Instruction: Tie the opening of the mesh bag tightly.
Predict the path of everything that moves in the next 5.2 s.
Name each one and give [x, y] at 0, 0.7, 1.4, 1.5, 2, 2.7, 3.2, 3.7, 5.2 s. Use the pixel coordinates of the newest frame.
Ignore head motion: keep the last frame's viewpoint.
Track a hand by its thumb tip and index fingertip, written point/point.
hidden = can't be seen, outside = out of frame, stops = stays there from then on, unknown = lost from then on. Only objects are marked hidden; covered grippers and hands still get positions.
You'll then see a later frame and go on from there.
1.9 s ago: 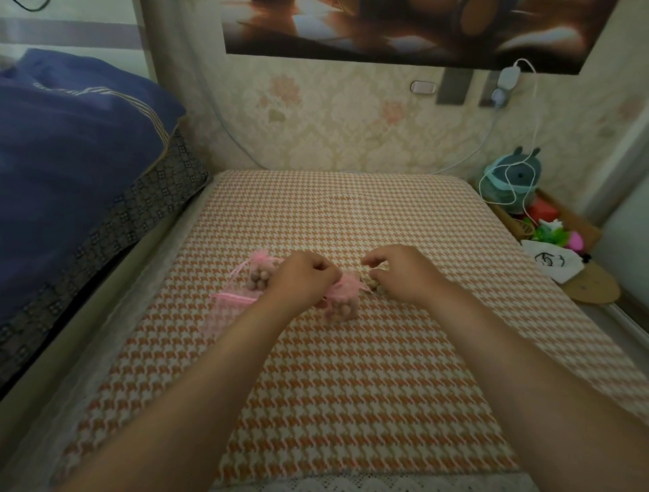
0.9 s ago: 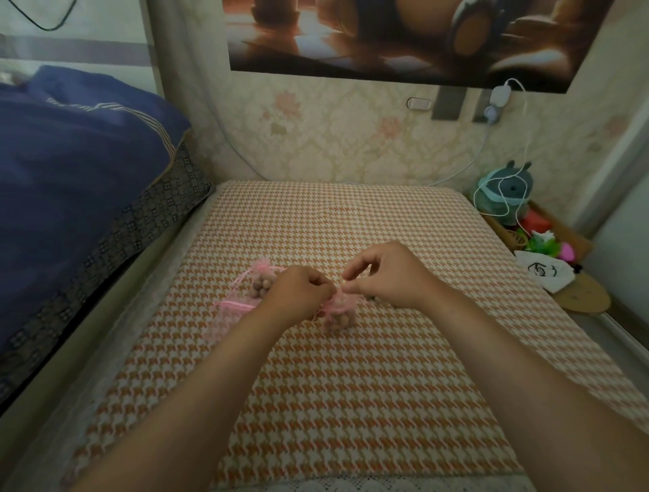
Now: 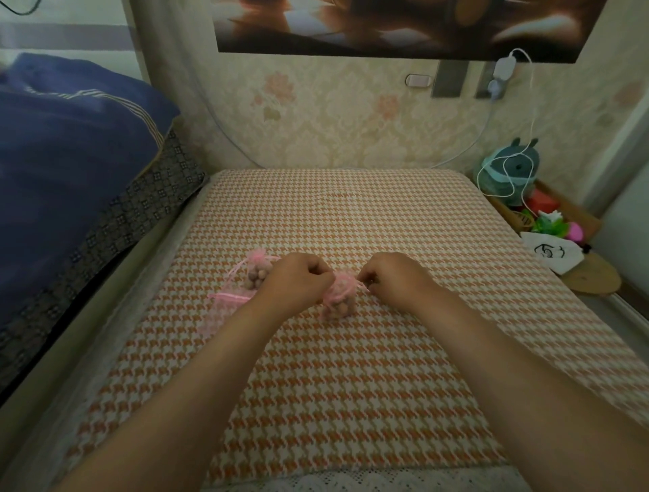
pink mesh drawstring bag: [340, 296] [338, 298] [351, 324] [351, 324] [341, 316] [346, 287] [349, 304] [348, 314] [293, 270]
left hand: [328, 275]/[332, 284] [330, 274]/[334, 284] [334, 320]/[332, 314] [326, 317]/[327, 319] [307, 294]/[313, 308] [302, 274]/[298, 283] [309, 273]/[306, 282] [360, 321]/[351, 300] [232, 305]/[215, 301]
right hand: [370, 286]/[356, 282] [360, 267]/[338, 256] [363, 315]/[361, 316] [365, 313]/[363, 315] [372, 303]/[373, 306] [384, 271]/[365, 273] [376, 273]/[372, 278] [339, 312]/[337, 299] [252, 296]/[249, 293]

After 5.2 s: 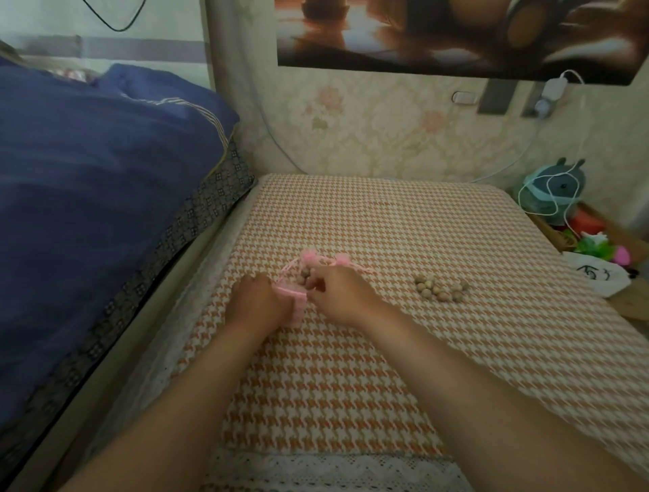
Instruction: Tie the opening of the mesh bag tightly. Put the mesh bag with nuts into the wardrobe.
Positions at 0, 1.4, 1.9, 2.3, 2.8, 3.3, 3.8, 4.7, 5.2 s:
pink mesh drawstring bag: [291, 302] [420, 316] [407, 306] [404, 304] [399, 300] [408, 308] [406, 313] [399, 312] [395, 307]
left hand: [289, 297]/[270, 293] [425, 342]/[409, 290] [413, 318]/[402, 301] [414, 318]/[406, 289] [409, 313]/[404, 286] [405, 299]/[418, 278] [405, 287]/[413, 292] [396, 287]/[404, 291] [391, 282]/[397, 288]
right hand: [309, 290]/[305, 287] [418, 305]/[419, 319] [439, 282]/[430, 283] [415, 289]/[420, 287] [403, 289]/[405, 303] [412, 305]/[409, 310] [444, 275]/[436, 270] [405, 282]/[406, 276] [402, 283]/[401, 286]

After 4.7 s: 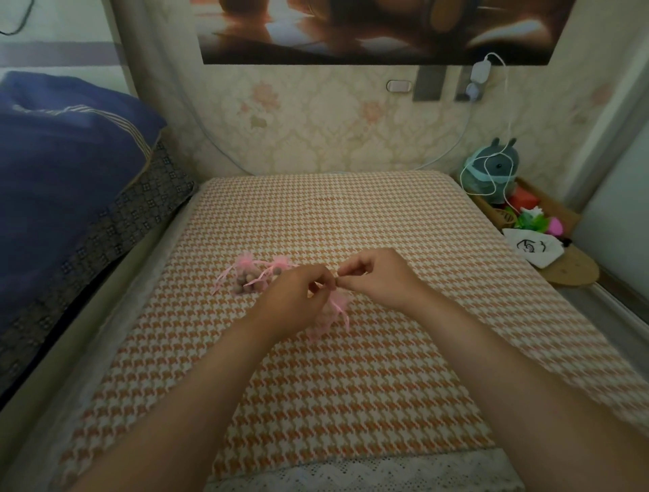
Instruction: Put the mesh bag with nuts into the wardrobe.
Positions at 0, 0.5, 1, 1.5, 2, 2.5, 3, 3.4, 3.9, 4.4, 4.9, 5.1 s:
pink mesh drawstring bag: [331, 311] [328, 306] [333, 306] [349, 314] [358, 316] [358, 316] [361, 307] [350, 299] [355, 320] stops
left hand: [327, 286]/[335, 289] [322, 281]/[329, 286] [326, 282]/[335, 284] [354, 274]/[364, 267] [380, 267]/[383, 251] [392, 251]/[388, 253] [376, 328]/[359, 290] [373, 314]/[361, 295] [379, 279]/[374, 269] [390, 276]/[388, 268] [396, 266]/[386, 261] [386, 273]/[379, 263]
right hand: [336, 279]/[338, 273] [333, 281]/[333, 284] [345, 287]/[341, 286] [391, 274]/[376, 271] [414, 274]/[398, 267] [390, 261]/[390, 247] [374, 297]/[375, 303] [351, 293]/[368, 316] [413, 269]/[401, 267] [401, 276]/[389, 268] [387, 254]/[385, 262] [377, 266]/[377, 265]

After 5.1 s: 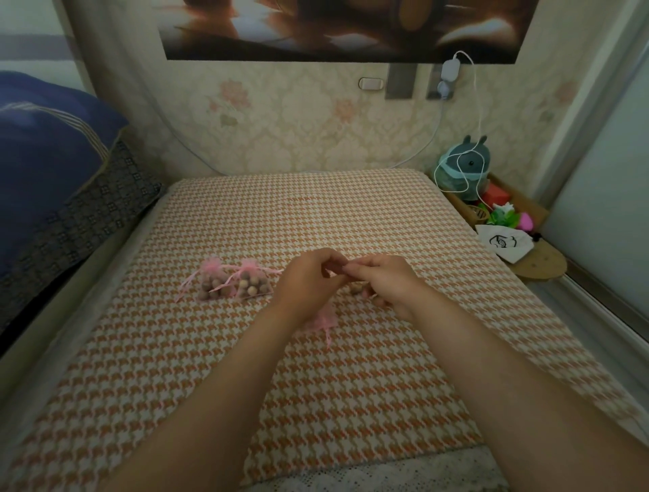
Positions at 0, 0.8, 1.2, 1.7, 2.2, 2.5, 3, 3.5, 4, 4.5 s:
pink mesh drawstring bag: [320, 323] [299, 300] [298, 296] [312, 296] [308, 304] [306, 301] [302, 307] [305, 300] stops
left hand: [355, 274]/[348, 264] [320, 309]/[316, 291] [309, 300]/[304, 266] [304, 289]/[314, 270] [309, 268]/[309, 286] [302, 277]/[310, 275] [302, 279]/[311, 274] [297, 276]/[304, 274] [302, 279]/[302, 288] [295, 280]/[298, 287]
right hand: [346, 267]/[346, 266] [311, 287]/[314, 309] [298, 296]/[303, 304] [337, 257]/[331, 255] [350, 287]/[352, 284] [329, 270]/[332, 268] [301, 282]/[301, 274] [364, 282]/[356, 273] [302, 269]/[310, 259] [325, 254]/[318, 250]

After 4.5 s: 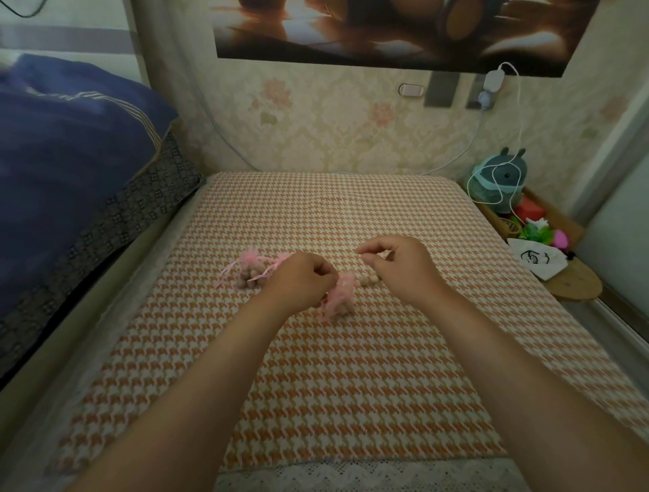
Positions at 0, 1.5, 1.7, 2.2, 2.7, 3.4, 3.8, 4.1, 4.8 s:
pink mesh drawstring bag: [340, 296] [336, 293] [337, 292] [339, 293] [340, 291] [352, 301] stops
left hand: [333, 277]/[336, 284] [329, 270]/[331, 278] [331, 270]/[332, 278] [333, 270]/[336, 278] [336, 270]/[338, 277] [348, 274]/[351, 278] [344, 281]/[353, 291] [351, 290]/[353, 291] [350, 288]/[355, 278]
right hand: [365, 254]/[358, 250] [372, 252]/[365, 249] [376, 275]/[371, 269] [355, 258]/[354, 250] [351, 260]/[346, 256] [376, 275]/[372, 268] [371, 265]/[370, 258] [353, 264]/[353, 257] [360, 278]/[349, 283]

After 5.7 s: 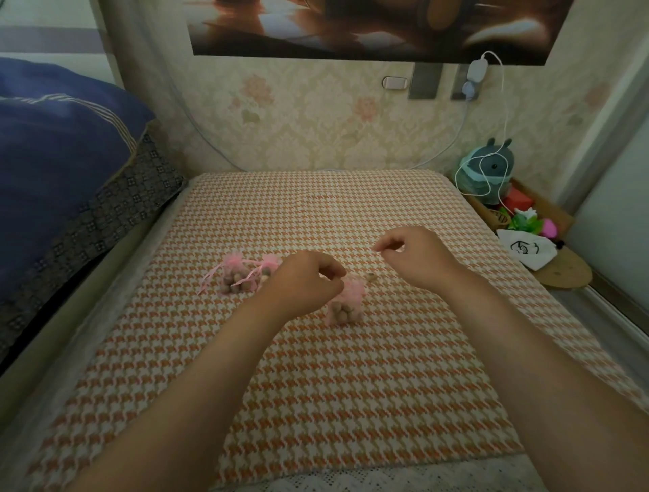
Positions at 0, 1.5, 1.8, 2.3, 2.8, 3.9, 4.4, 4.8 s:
pink mesh drawstring bag: [346, 303] [343, 303] [328, 305] [302, 335] [305, 330] [304, 311] [306, 342] [307, 342]
left hand: [339, 277]/[345, 269] [341, 295]/[336, 267] [319, 289]/[323, 289] [278, 328]/[276, 327] [269, 316]/[267, 321] [272, 276]/[288, 287] [307, 298]/[311, 307] [308, 306]/[300, 284]
right hand: [384, 246]/[371, 246] [345, 288]/[339, 278] [332, 288]/[332, 278] [319, 314]/[315, 317] [337, 311]/[339, 317] [337, 274]/[323, 284] [307, 286]/[303, 289] [301, 298]/[299, 302]

